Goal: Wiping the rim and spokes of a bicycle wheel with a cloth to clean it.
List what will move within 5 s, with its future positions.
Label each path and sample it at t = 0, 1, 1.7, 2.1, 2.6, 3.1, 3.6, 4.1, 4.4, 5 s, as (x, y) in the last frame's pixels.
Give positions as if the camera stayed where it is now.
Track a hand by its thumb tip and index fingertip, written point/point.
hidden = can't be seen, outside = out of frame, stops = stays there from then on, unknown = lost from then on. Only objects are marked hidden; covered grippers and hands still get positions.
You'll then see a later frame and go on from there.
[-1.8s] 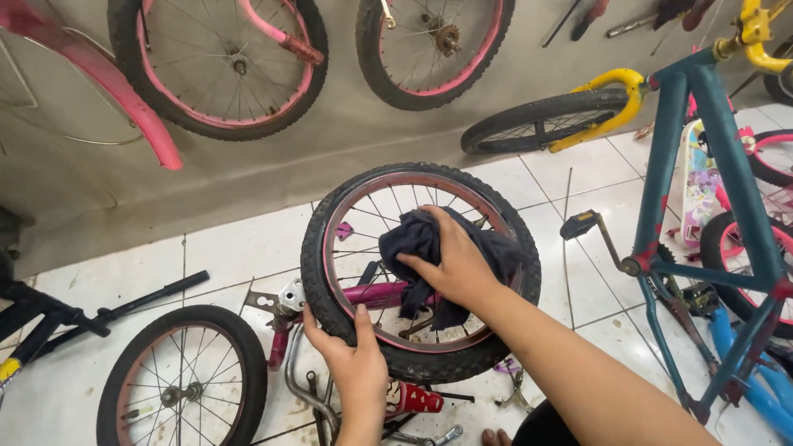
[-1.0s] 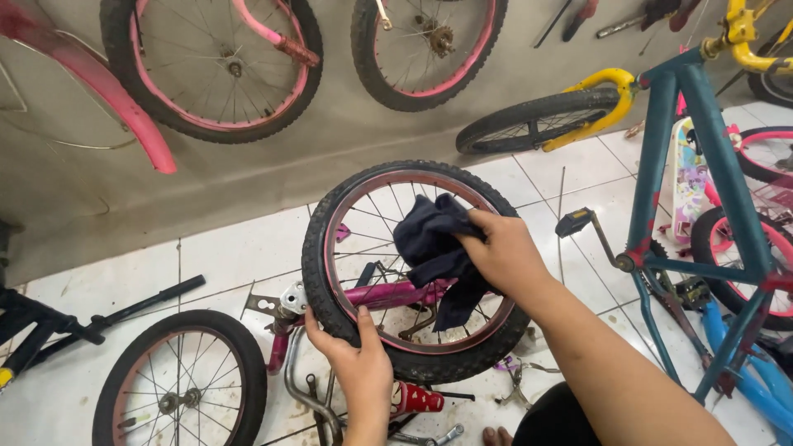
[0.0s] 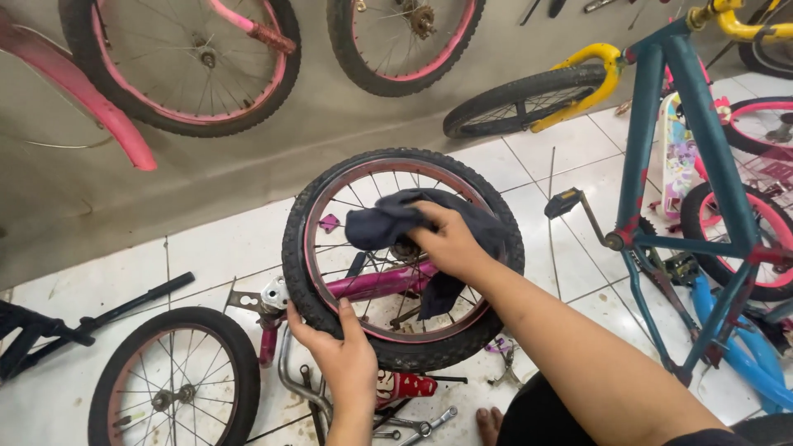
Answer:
dark navy cloth: (428, 232) (432, 231) (476, 217) (433, 236) (424, 237) (431, 224) (468, 227) (444, 248) (445, 256) (454, 247)
left hand: (344, 308)/(292, 306) (346, 311)/(292, 302) (341, 325)/(280, 285) (333, 320)/(275, 279) stops
right hand: (408, 229)/(394, 217) (433, 230)/(420, 224) (488, 186)/(484, 173) (428, 238)/(415, 206) (430, 229)/(423, 212) (452, 213)/(453, 189) (499, 194)/(509, 175) (448, 248)/(444, 214) (436, 241)/(435, 220) (414, 252)/(424, 206)

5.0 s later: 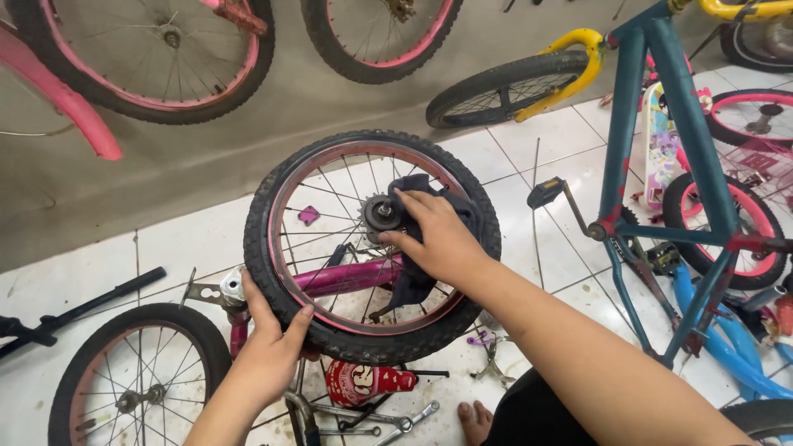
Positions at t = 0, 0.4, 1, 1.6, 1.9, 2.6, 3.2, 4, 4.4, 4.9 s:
dark navy cloth: (428, 233) (427, 233) (421, 234) (420, 243) (424, 243) (421, 234) (427, 230) (429, 238) (431, 252) (429, 261)
left hand: (302, 311)/(242, 271) (302, 310)/(242, 272) (304, 309)/(241, 272) (305, 309)/(244, 272) (306, 309)/(244, 272) (304, 309)/(239, 272) (304, 307)/(241, 271) (305, 312)/(242, 274) (323, 301)/(250, 273) (382, 267)/(360, 220)
right hand: (386, 239)/(397, 192) (378, 241)/(400, 194) (384, 238)/(409, 204) (407, 233)/(415, 208) (419, 221)/(425, 209) (403, 231)/(400, 195) (382, 237)/(406, 194) (433, 195)/(429, 199) (422, 218)/(416, 203) (423, 228)/(412, 208)

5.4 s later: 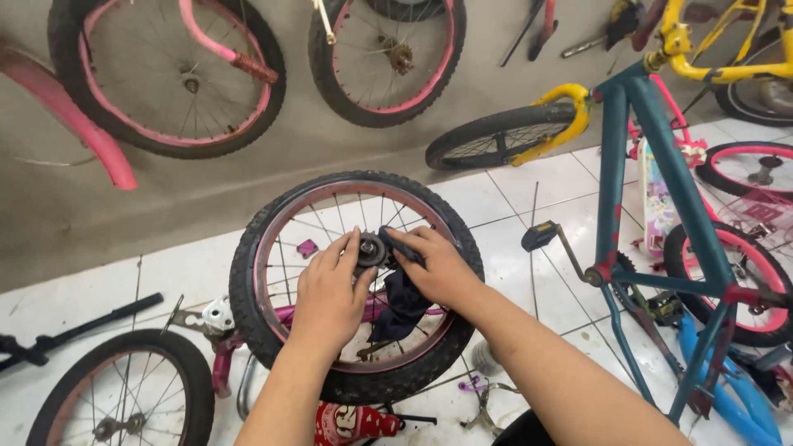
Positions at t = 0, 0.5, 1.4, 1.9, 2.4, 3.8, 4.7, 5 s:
dark navy cloth: (401, 295) (399, 283) (410, 270) (407, 278) (413, 273) (420, 266) (427, 269) (419, 268)
left hand: (374, 270)/(358, 230) (377, 267)/(351, 230) (376, 266)/(347, 225) (377, 279)/(340, 224) (375, 279)/(342, 235) (370, 278)/(351, 274) (375, 281)/(352, 260) (372, 277)/(349, 254)
right hand: (396, 256)/(386, 235) (404, 276)/(386, 249) (392, 291)/(382, 257) (401, 275)/(393, 244) (394, 293)/(389, 260) stops

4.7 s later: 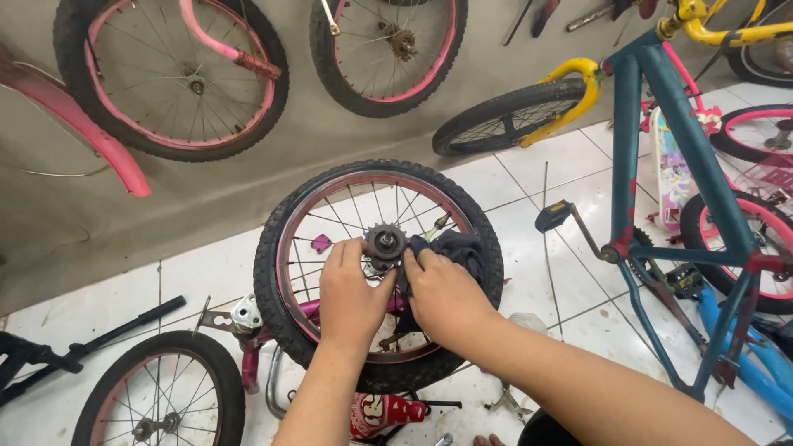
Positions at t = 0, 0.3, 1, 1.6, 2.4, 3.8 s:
left hand: (395, 275)/(371, 255) (392, 271)/(368, 250) (393, 275)/(363, 225) (395, 275)/(358, 230) (397, 275)/(364, 253) (394, 270)/(360, 232)
right hand: (418, 290)/(411, 253) (415, 289)/(409, 252) (416, 281)/(412, 242) (418, 273)/(412, 234) stops

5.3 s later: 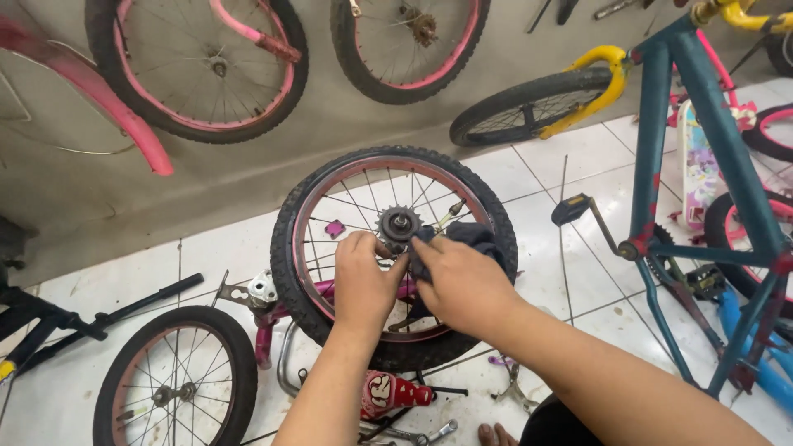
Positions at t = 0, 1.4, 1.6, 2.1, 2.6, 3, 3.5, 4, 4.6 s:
dark navy cloth: (456, 250) (438, 262) (440, 264) (462, 225) (459, 244) (456, 246) (457, 252) (511, 201) (459, 238)
left hand: (410, 260)/(385, 261) (380, 295)/(351, 248) (343, 301)/(297, 260) (343, 304)/(264, 261) (337, 303)/(261, 260) (335, 298)/(261, 257) (333, 302)/(266, 257) stops
right hand: (421, 281)/(420, 241) (427, 229)/(422, 223) (426, 230)/(427, 231) (478, 178)/(478, 166) (437, 243)/(428, 218) (433, 246)/(429, 232) (437, 238)/(430, 225) (555, 164)/(557, 139) (436, 245)/(433, 225)

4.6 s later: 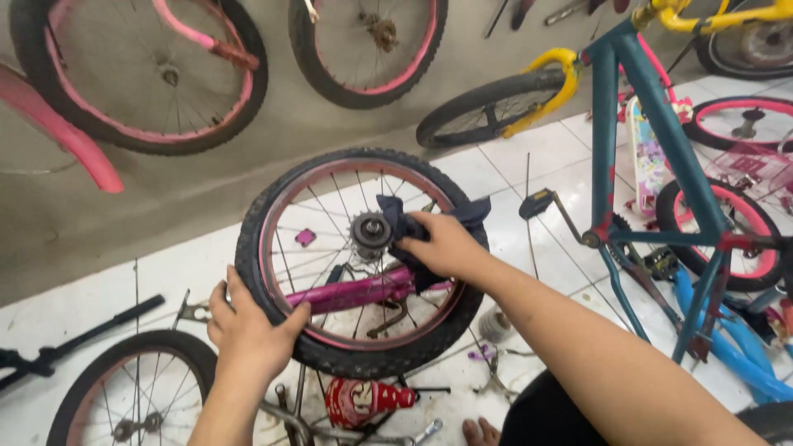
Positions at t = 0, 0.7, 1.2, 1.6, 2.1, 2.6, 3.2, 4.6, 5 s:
dark navy cloth: (428, 238) (431, 213) (426, 226) (426, 236) (420, 232) (423, 236) (425, 238) (421, 219) (422, 221)
left hand: (303, 309)/(228, 270) (305, 305)/(224, 270) (304, 305)/(223, 268) (304, 305)/(222, 268) (304, 306)/(223, 271) (305, 305)/(224, 269) (306, 306)/(226, 267) (301, 301)/(278, 314) (296, 303)/(269, 313)
right hand: (405, 246)/(401, 227) (430, 204)/(442, 170) (425, 215)/(418, 186) (396, 242)/(398, 210) (397, 234)/(399, 204) (413, 239)/(406, 216) (422, 264)/(409, 233) (406, 246)/(400, 215) (414, 251)/(407, 220)

